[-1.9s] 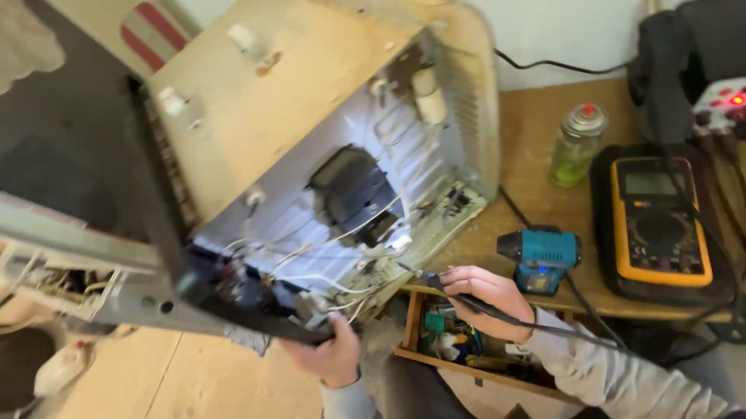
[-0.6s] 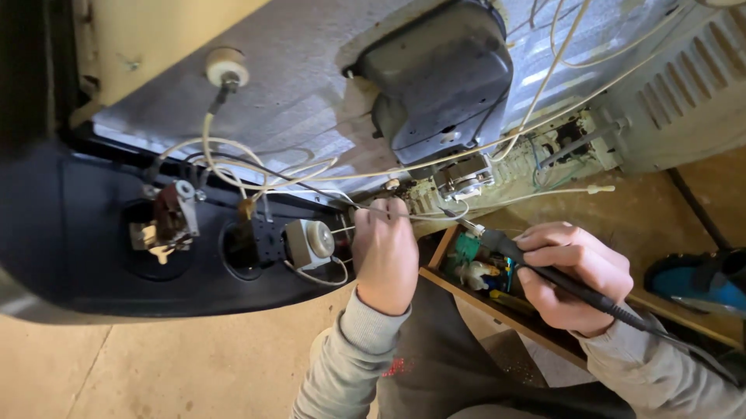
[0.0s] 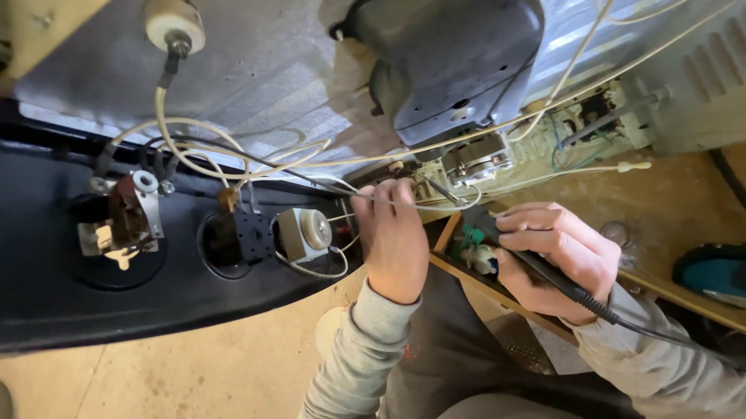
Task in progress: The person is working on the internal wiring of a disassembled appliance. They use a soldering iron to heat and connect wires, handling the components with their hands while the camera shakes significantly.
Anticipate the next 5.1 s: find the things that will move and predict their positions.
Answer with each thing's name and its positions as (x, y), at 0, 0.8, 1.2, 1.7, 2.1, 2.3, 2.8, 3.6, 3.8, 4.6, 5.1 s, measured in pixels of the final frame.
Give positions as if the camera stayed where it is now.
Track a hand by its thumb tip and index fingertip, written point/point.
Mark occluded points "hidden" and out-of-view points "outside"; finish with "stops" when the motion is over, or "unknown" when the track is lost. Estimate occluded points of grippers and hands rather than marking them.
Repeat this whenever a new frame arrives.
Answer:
black soldering iron: (519, 254) (515, 251) (514, 253) (510, 258) (529, 264) (554, 284) (532, 269) (522, 266) (521, 267) (514, 273) (511, 271)
thin white wire: (338, 183) (329, 187) (329, 187) (329, 186) (329, 185) (331, 179) (334, 189) (336, 200) (333, 199) stops
left hand: (407, 203)/(406, 181) (411, 198)/(409, 178) (410, 198)/(411, 177) (411, 203)/(413, 181) (413, 205)/(418, 185) (418, 205)/(422, 189) (417, 195)/(412, 186) (414, 205)/(406, 200) stops
right hand: (501, 249)/(512, 233) (499, 249)/(505, 234) (500, 253)/(506, 237) (494, 250)/(502, 237) (515, 266)/(527, 256) (544, 298)/(559, 291) (525, 283)/(524, 268) (520, 279)/(513, 266) (518, 283)/(511, 271) (513, 286)/(506, 277) (514, 288)/(505, 279)

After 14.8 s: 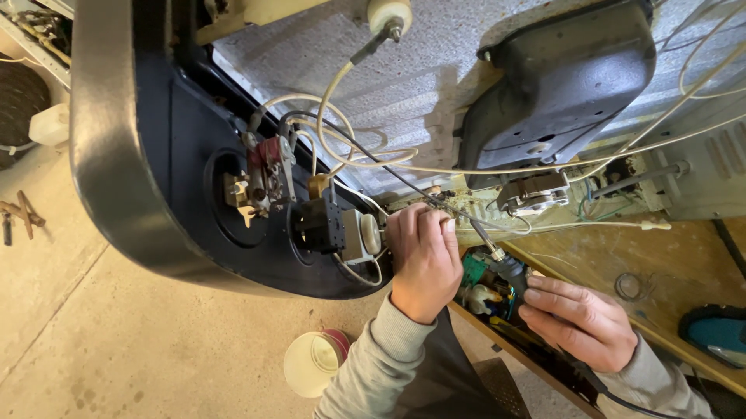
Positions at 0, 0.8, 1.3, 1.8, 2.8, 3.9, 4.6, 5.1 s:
black soldering iron: (534, 298) (532, 297) (530, 294) (528, 295) (527, 297) (525, 295) (553, 290) (559, 288)
left hand: (451, 224)/(444, 218) (450, 223)/(443, 216) (449, 224)/(442, 216) (448, 223)/(441, 216) (446, 220)/(440, 213) (448, 221)/(442, 215) (443, 237)/(450, 219) (447, 229)/(447, 214)
right hand: (529, 319)/(525, 306) (532, 320)/(524, 305) (532, 323)/(521, 304) (532, 324)/(519, 305) (532, 326)/(517, 306) (531, 323)/(516, 301) (538, 291)/(549, 277) (540, 286)/(556, 268)

